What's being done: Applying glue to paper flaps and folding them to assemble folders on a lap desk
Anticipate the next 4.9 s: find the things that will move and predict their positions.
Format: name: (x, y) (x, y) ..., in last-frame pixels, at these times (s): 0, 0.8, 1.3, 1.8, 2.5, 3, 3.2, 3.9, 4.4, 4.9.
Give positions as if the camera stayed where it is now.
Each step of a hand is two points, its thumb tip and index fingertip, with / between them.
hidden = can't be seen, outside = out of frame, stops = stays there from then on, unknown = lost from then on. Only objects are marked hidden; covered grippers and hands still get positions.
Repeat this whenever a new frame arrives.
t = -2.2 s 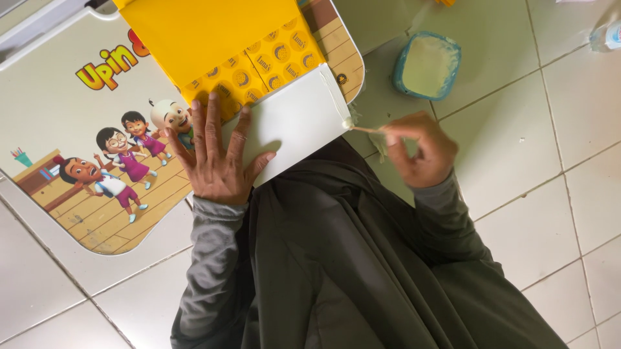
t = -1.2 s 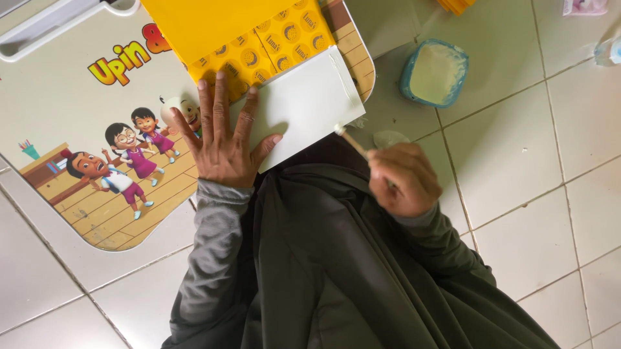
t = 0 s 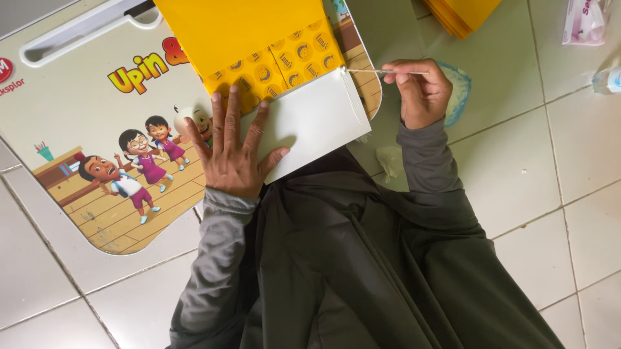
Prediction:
wooden glue applicator stick: (380, 71) (397, 125) (310, 185) (341, 171) (351, 165) (386, 94) (385, 68) (402, 89) (405, 120) (274, 143)
yellow paper folder: (262, 50) (265, 52) (269, 72) (270, 72) (270, 75) (271, 66) (265, 62) (267, 57) (266, 57) (259, 66)
left hand: (293, 149)/(265, 101) (292, 150)/(264, 100) (262, 147)/(253, 112) (265, 151)/(255, 114) (261, 154)/(256, 112) (263, 153)/(256, 113) (263, 151)/(256, 111) (264, 152)/(257, 112) (263, 150)/(255, 112) (263, 174)/(225, 95)
right hand: (401, 70)/(398, 69) (424, 116)/(423, 116) (333, 192)/(324, 194) (355, 190)/(348, 188) (363, 183)/(355, 182) (417, 98)/(415, 91) (408, 67)/(406, 64) (420, 81)/(419, 80) (426, 111)/(422, 111) (286, 138)/(280, 134)

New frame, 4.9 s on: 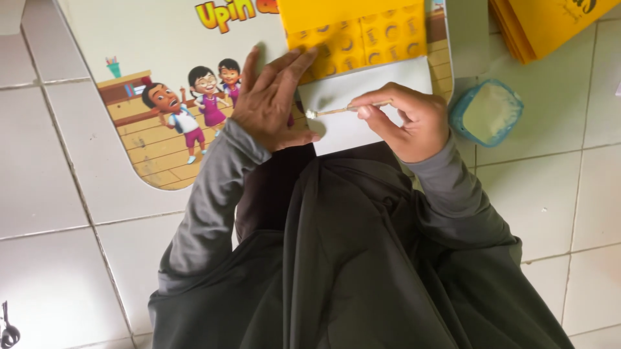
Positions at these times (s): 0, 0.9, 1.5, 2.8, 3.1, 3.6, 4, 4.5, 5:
wooden glue applicator stick: (347, 110) (337, 77) (341, 122) (364, 153) (363, 158) (381, 155) (385, 149) (398, 152) (553, 115)
yellow paper folder: (354, 29) (349, 29) (351, 29) (353, 34) (356, 33) (358, 35) (359, 35) (363, 21) (362, 10)
left hand: (323, 139)/(307, 51) (323, 157)/(307, 55) (321, 162)/(307, 55) (311, 159)/(315, 60) (314, 158)/(316, 60) (322, 158)/(317, 61) (320, 156)/(317, 61) (323, 152)/(326, 68) (322, 154)/(330, 78)
right hand: (362, 107)/(356, 102) (344, 68)/(345, 65) (355, 111)/(355, 108) (377, 153)/(377, 151) (366, 164)/(370, 162) (406, 158)/(396, 160) (405, 161)/(400, 159) (414, 165)/(410, 161) (549, 134)/(560, 130)

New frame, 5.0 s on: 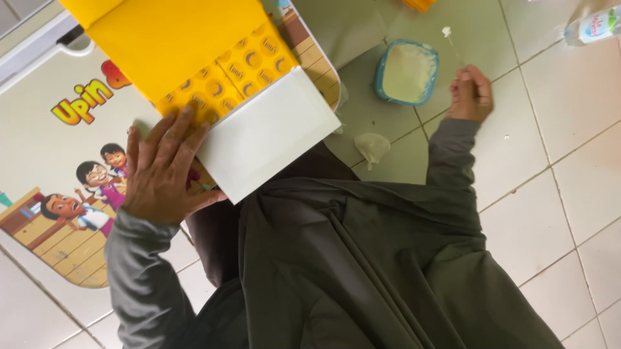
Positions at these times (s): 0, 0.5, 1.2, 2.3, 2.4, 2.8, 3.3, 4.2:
wooden glue applicator stick: (458, 56) (436, 68) (430, 69) stops
yellow paper folder: (199, 53) (200, 48) (176, 48) (162, 42) (187, 69) (187, 73) (173, 46) (152, 40)
crumpled white tissue: (342, 101) (342, 101) hidden hidden hidden hidden (259, 41) (113, 20)
left hand: (231, 197)/(204, 126) (199, 185)/(198, 133) (164, 87)/(177, 68) (251, 118)/(222, 66) (250, 106)/(232, 67) (247, 87)/(235, 80) (247, 83)/(243, 61) (256, 97)/(248, 71)
right hand: (463, 76)/(471, 67) (444, 81)/(442, 74) (278, 174)/(272, 144) (241, 112)/(224, 56) (273, 97)/(257, 64) (322, 134)/(316, 119) (278, 47)/(263, 28) (125, 25)/outside

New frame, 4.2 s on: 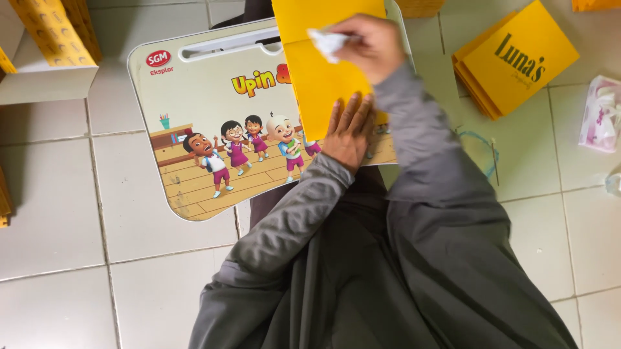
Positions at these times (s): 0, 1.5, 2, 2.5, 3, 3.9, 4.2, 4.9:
yellow paper folder: (332, 63) (343, 52) (345, 50) (335, 48) (333, 61) (300, 69) (300, 69) (305, 75)
crumpled white tissue: (328, 44) (281, 90) (391, 60) (316, 60) (462, 124) (411, 198) (412, 196) (413, 190)
left hand: (371, 126)/(375, 106) (367, 136)/(363, 132) (352, 101)/(345, 63) (336, 105)/(309, 68) (321, 110)/(300, 71) (210, 115)/(246, 119) (247, 112)/(242, 97) (283, 129)/(275, 96)
right hand: (329, 49)/(330, 30) (281, 82)/(287, 87) (396, 59)/(394, 52) (316, 80)/(314, 65) (461, 125)/(484, 110) (423, 186)/(422, 190) (428, 190)/(416, 180) (422, 181)/(420, 184)

